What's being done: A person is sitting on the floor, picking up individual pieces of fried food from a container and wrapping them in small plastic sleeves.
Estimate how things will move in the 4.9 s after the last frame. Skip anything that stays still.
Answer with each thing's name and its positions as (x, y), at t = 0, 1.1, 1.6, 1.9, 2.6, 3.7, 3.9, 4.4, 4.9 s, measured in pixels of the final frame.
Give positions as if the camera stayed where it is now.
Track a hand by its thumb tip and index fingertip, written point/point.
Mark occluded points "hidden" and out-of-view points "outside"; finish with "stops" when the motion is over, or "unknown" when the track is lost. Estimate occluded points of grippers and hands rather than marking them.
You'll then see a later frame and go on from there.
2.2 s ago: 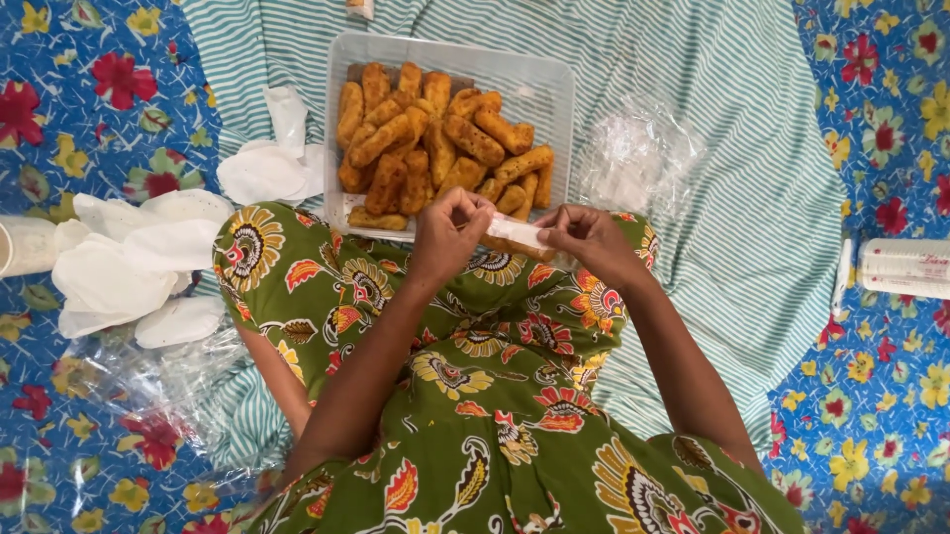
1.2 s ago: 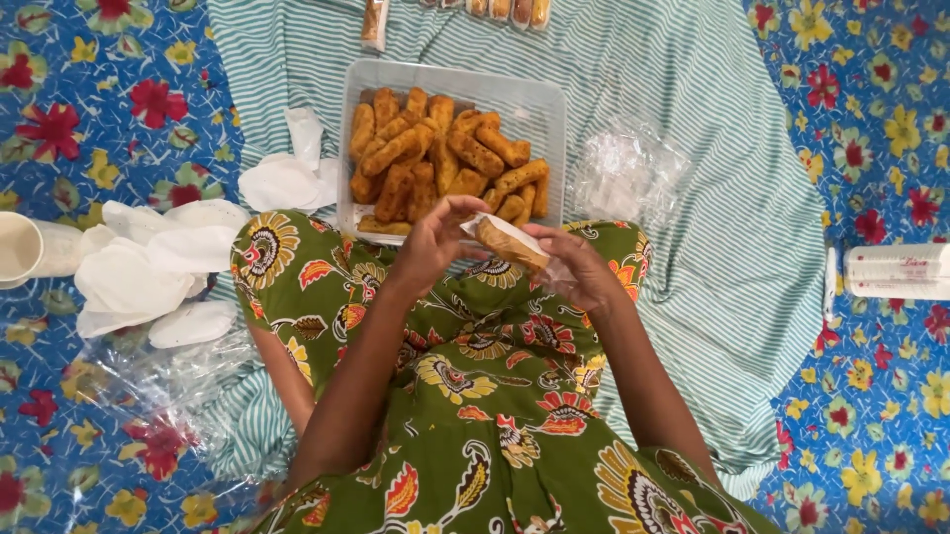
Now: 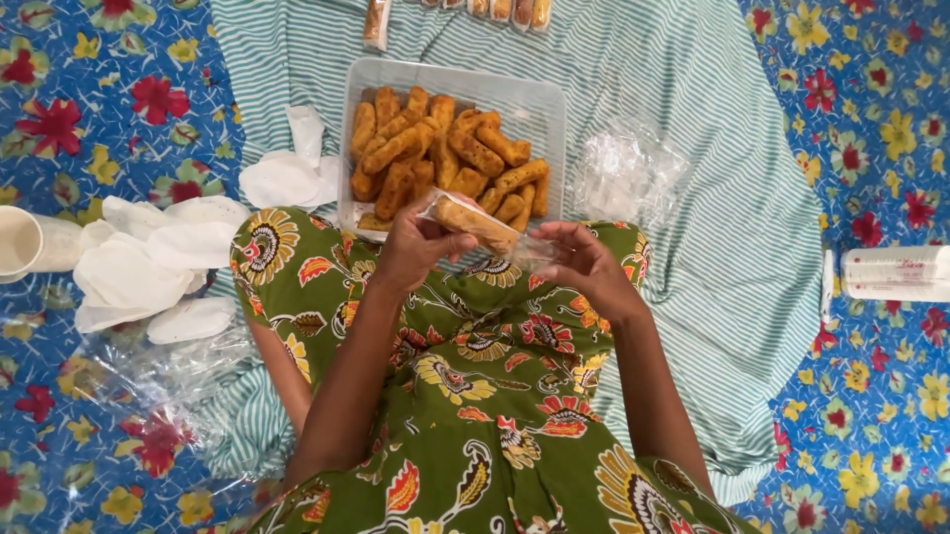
fried snack in clear plastic sleeve with white liner: (475, 225) (525, 270) (531, 273) (549, 230) (571, 208) (554, 219) (560, 216) (558, 220) (570, 223)
left hand: (473, 244)/(465, 205) (519, 287)/(528, 245) (507, 237)/(505, 219) (485, 213)/(484, 213) (516, 236)/(499, 248) (510, 253)/(510, 249) (503, 255)/(501, 248) (523, 250)/(529, 245) (528, 253)/(533, 250)
right hand: (547, 270)/(542, 230) (516, 291)/(513, 218) (513, 284)/(509, 254) (562, 204)/(543, 189) (599, 199)/(580, 172) (555, 237)/(565, 199) (559, 233)/(570, 198) (552, 237)/(569, 203) (544, 244)/(585, 201)

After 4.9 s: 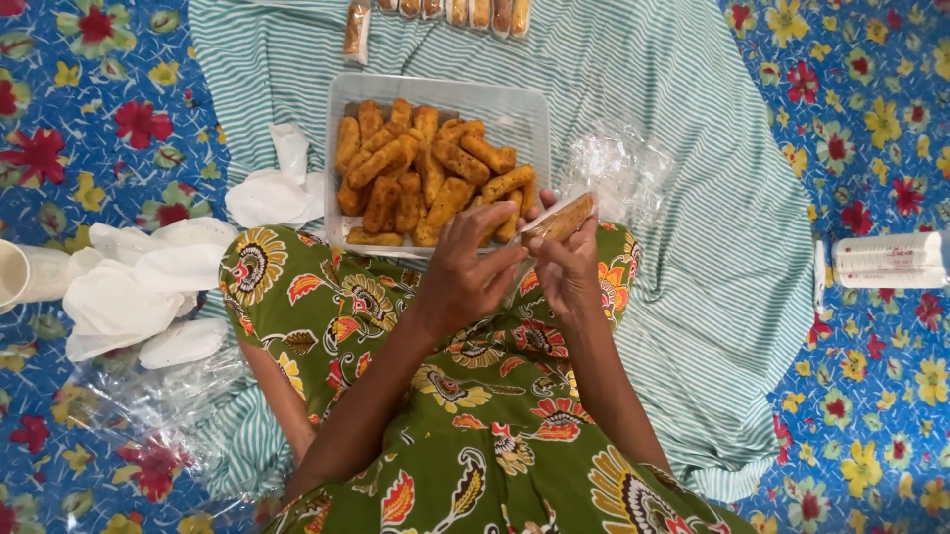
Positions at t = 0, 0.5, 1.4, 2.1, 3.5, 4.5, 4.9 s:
left hand: (519, 254)/(524, 251) (514, 259)/(508, 244) (531, 273)/(517, 248) (526, 254)/(520, 253) (508, 249)/(505, 250) (493, 263)/(494, 260) (510, 258)/(513, 245)
right hand: (535, 244)/(574, 199) (538, 247)/(617, 193) (527, 244)/(600, 193) (538, 253)/(599, 194) (531, 254)/(620, 195) (523, 254)/(601, 189) (521, 256)/(601, 190)

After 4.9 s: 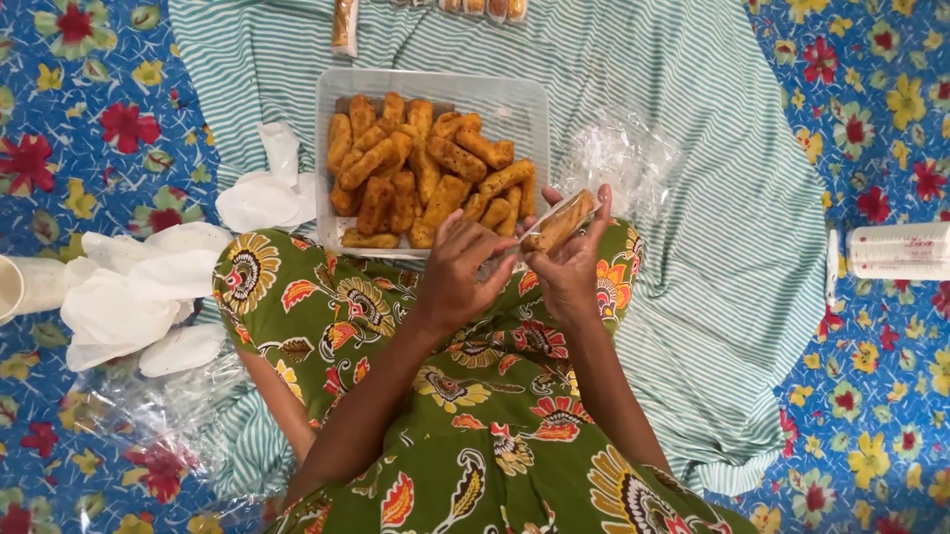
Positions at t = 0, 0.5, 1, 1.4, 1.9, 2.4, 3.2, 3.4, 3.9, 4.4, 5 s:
fried snack in clear plastic sleeve with white liner: (561, 224) (582, 221) (566, 230) (573, 227) (569, 224) (559, 222) (568, 225) (569, 225) (577, 222) (558, 226) (538, 235)
left hand: (511, 256)/(514, 242) (495, 261)/(498, 254) (511, 267)/(513, 256) (498, 272)/(497, 263) (478, 245)/(481, 230) (516, 263)/(516, 236) (522, 263)/(523, 261) (525, 264)/(524, 267) (522, 276)/(521, 274) (523, 272)/(513, 249) (514, 284)/(503, 268)
right hand: (523, 254)/(605, 183) (544, 249)/(631, 185) (529, 259)/(614, 193) (536, 253)/(620, 191) (534, 253)/(613, 190) (524, 253)/(606, 187) (532, 249)/(612, 192) (529, 249)/(611, 192) (539, 243)/(618, 192) (519, 252)/(602, 187) (558, 220)/(556, 194)

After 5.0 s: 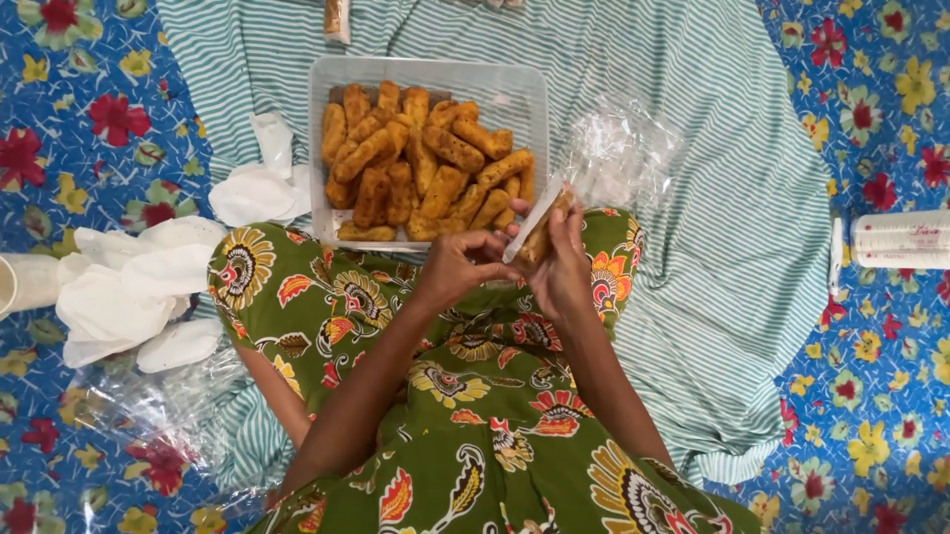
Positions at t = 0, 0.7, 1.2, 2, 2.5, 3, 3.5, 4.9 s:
fried snack in clear plastic sleeve with white liner: (542, 227) (538, 228) (523, 237) (500, 240) (508, 244) (509, 249) (506, 260) (486, 232)
left hand: (517, 277)/(506, 260) (512, 253)/(500, 261) (512, 273)/(499, 282) (495, 274)/(495, 259) (505, 274)/(502, 248) (506, 269)/(497, 260) (508, 263)/(493, 254) (455, 202)/(461, 191)
right hand: (562, 211)/(561, 185) (551, 221)/(542, 201) (536, 230)/(526, 207) (527, 246)/(525, 211) (511, 287)/(505, 244) (504, 297)/(507, 249) (491, 289)/(498, 247) (475, 271)/(480, 221)

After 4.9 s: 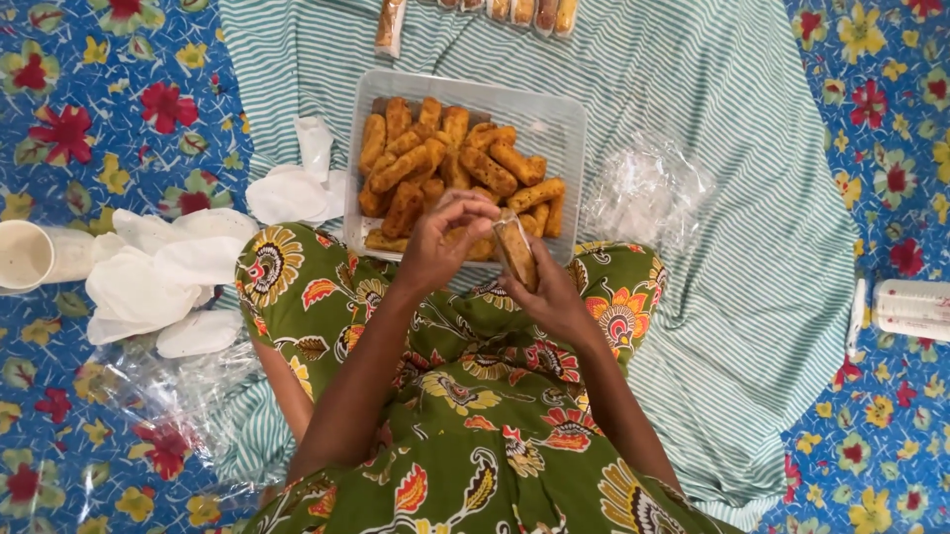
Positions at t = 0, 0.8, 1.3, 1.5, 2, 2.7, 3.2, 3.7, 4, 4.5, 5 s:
fried snack in clear plastic sleeve with white liner: (515, 252) (517, 278) (521, 285) (520, 284) (519, 286) (517, 290) (521, 292) (522, 296) stops
left hand: (489, 220)/(496, 210) (496, 263)/(506, 248) (498, 270)/(506, 256) (499, 270)/(503, 257) (497, 273)/(500, 261) (486, 274)/(482, 266) (499, 286)/(509, 255) (490, 285)/(486, 272) (500, 286)/(507, 263) (497, 286)/(491, 264) (500, 287)/(498, 274)
right hand: (500, 289)/(509, 240) (514, 313)/(511, 261) (517, 319)/(515, 263) (516, 319)/(514, 263) (516, 321)/(513, 264) (516, 324)/(509, 270) (519, 326)/(516, 270) (521, 331)/(515, 276) stops

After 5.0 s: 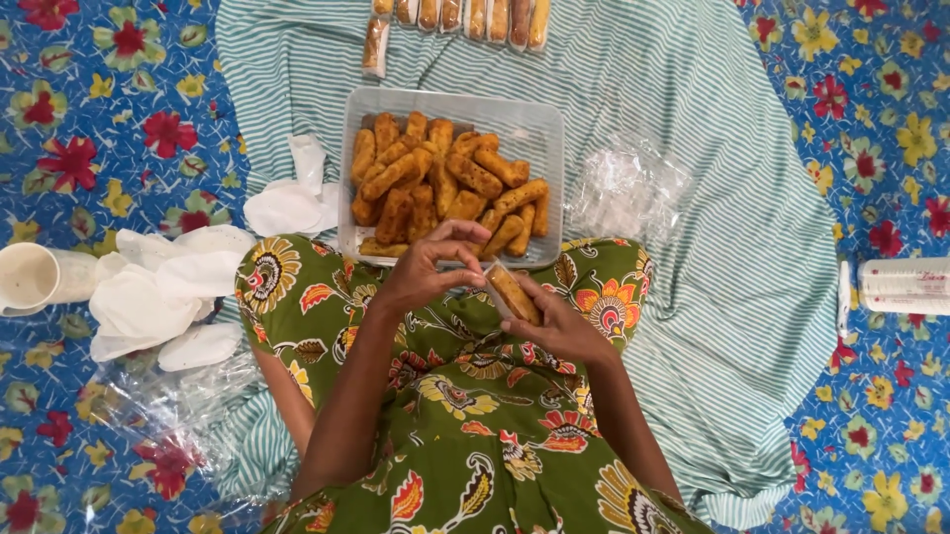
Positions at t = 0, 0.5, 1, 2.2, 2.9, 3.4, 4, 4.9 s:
fried snack in clear plastic sleeve with white liner: (512, 294) (514, 294) (518, 291) (507, 311) (509, 303) (512, 291) (511, 297) (487, 256)
left hand: (483, 285)/(480, 274) (485, 288)/(483, 273) (479, 263)/(482, 240) (485, 284)/(490, 281) (487, 269)/(493, 267) (482, 284)/(484, 268) (483, 283)/(482, 274) (386, 220)/(380, 225)
right hand: (509, 331)/(500, 279) (512, 331)/(502, 278) (516, 328)/(509, 275) (516, 348)/(493, 299) (516, 342)/(498, 289) (512, 328)/(503, 277) (511, 328)/(502, 281) (489, 283)/(485, 254)

